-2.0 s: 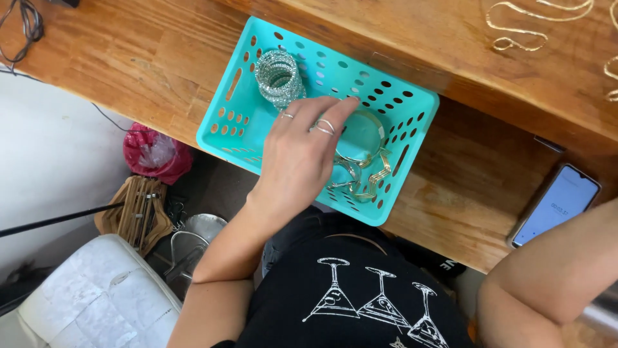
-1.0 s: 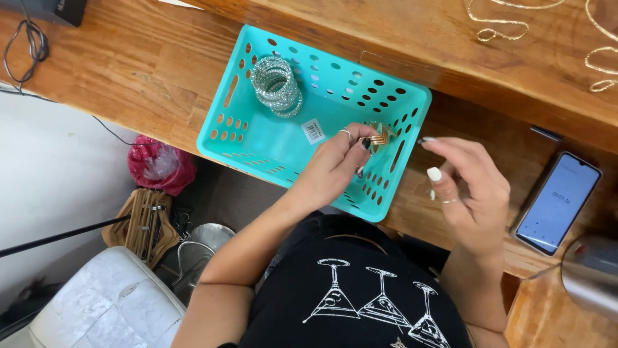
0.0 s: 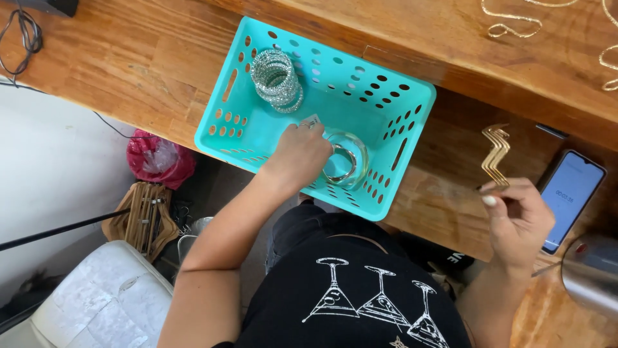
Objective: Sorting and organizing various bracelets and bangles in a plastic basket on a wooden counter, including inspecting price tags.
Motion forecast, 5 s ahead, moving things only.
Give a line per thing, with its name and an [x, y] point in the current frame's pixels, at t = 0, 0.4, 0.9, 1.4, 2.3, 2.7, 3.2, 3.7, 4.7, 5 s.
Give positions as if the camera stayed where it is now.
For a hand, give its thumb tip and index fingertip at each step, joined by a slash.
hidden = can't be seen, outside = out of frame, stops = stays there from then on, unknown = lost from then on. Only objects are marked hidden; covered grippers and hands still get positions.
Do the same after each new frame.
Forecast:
gold zigzag cuff: [496, 155] [442, 133] stops
wide gold bangle with price tag: [343, 159] [346, 140] [439, 174] [503, 147] [495, 143] stops
smooth silver bangle: [338, 164] [338, 164] [338, 164] [333, 159] [455, 215] [430, 191] [425, 186] stops
rhinestone bracelet: [271, 70] [271, 70] [271, 70] [271, 70] [271, 70] [269, 67] [283, 62] [428, 246] [463, 196] [469, 197]
wide multi-row rhinestone bracelet: hidden hidden hidden hidden hidden hidden hidden [271, 74] [279, 72] [362, 105]
left hand: [310, 151]/[316, 164] [322, 160]/[317, 154] [393, 185]/[400, 197] [297, 155]/[303, 164] [382, 214]/[425, 173] [267, 94]/[262, 72] [275, 84]/[277, 79] [394, 247]/[403, 238] [276, 93]/[265, 89] [360, 138]/[352, 128]
right hand: [488, 192]/[493, 198] [433, 161]/[437, 157] [427, 219]/[426, 205] [478, 164]/[485, 162] [455, 230]/[461, 232] [431, 209]/[431, 203] [433, 206]/[441, 188] [435, 251]/[420, 234] [466, 202]/[476, 196] [427, 190]/[433, 176]

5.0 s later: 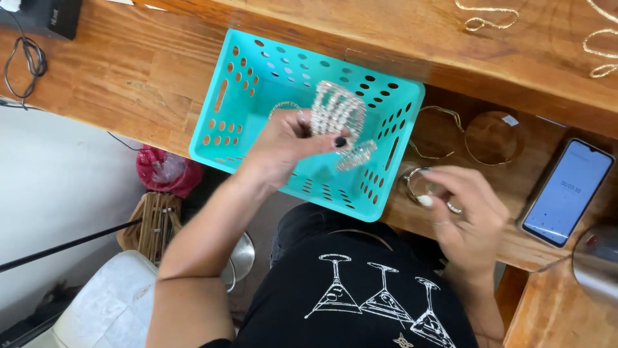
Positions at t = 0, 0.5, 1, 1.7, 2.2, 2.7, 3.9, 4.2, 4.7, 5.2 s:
wide multi-row rhinestone bracelet: [343, 114] [382, 144] [412, 158] [437, 169] [546, 125] outside hidden hidden hidden hidden
rhinestone bracelet: [323, 108] [359, 141] [381, 154] [392, 159] [386, 170] [429, 200] [462, 193] stops
rhinestone bracelet: [356, 156] [349, 160] [342, 165] [342, 165] [342, 165] [342, 165] [324, 169] [392, 211] [499, 207] [526, 210]
rhinestone bracelet: [286, 112] [286, 112] [286, 112] [286, 112] [286, 112] [286, 112] [286, 112] [286, 112] [288, 120] [324, 113]
left hand: [348, 144]/[340, 135] [388, 176]/[372, 170] [416, 189]/[384, 192] [430, 190]/[387, 200] [396, 199]/[377, 195] [413, 224]/[413, 208] [296, 167]/[307, 175] [363, 221]/[369, 212] [257, 129]/[263, 140] [316, 130]/[313, 128]
right hand: [419, 192]/[425, 177] [371, 184]/[389, 175] [395, 185]/[399, 182] [413, 196]/[421, 191] unknown

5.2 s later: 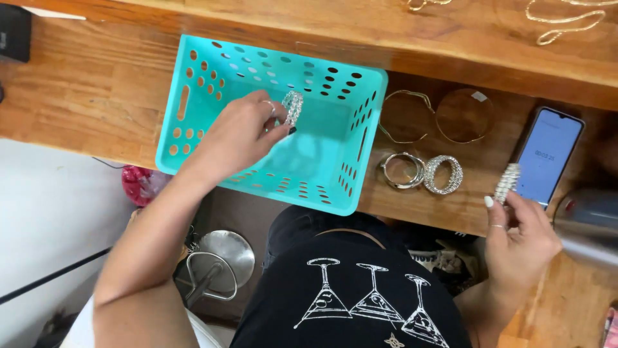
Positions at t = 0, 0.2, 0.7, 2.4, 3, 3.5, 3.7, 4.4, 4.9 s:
gold zigzag cuff: [407, 116] [407, 116] [407, 116] [407, 116] [407, 116] [410, 114] [399, 119] [284, 155] [239, 123]
rhinestone bracelet: [506, 184] [476, 178] [461, 175] [470, 176] stops
rhinestone bracelet: [292, 109] [329, 159] [392, 194] [459, 179] stops
gold wire arm cuff: hidden hidden hidden [383, 53] [262, 95] [245, 108] stops
left hand: [288, 127]/[286, 125] [320, 188]/[328, 185] [385, 226]/[386, 217] [350, 76]/[337, 90] [244, 103]/[253, 86] [328, 160]/[333, 127] [369, 186]/[389, 165] [289, 189]/[278, 186] [251, 149]/[259, 152]
right hand: [494, 199]/[503, 193] [475, 190]/[479, 181] [450, 194]/[459, 178] [468, 187]/[466, 180] [421, 171]/[422, 152] [388, 145]/[398, 148] [406, 139]/[408, 136] [382, 206]/[378, 170] [461, 142]/[469, 129]

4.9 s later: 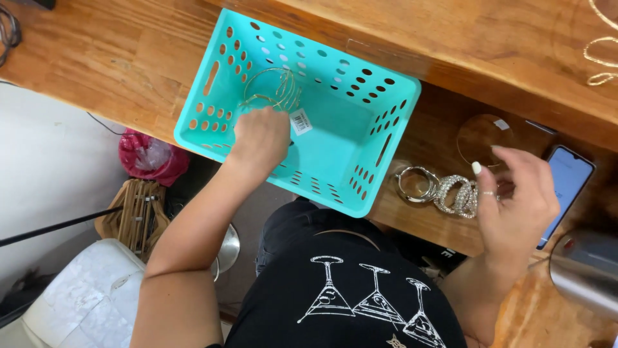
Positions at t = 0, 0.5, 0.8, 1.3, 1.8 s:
gold zigzag cuff: [261, 108] [260, 123] stops
wide gold bangle with price tag: [485, 140] [495, 132] [472, 180] [282, 133] [257, 121]
left hand: [267, 136]/[274, 140] [354, 196]/[356, 195] [425, 244]/[441, 217] [300, 169]/[291, 170] [270, 141]/[251, 139]
right hand: [483, 163]/[493, 151] [479, 146]/[472, 139] [484, 199]/[476, 201] [464, 224]/[478, 206] [404, 207]/[416, 192]

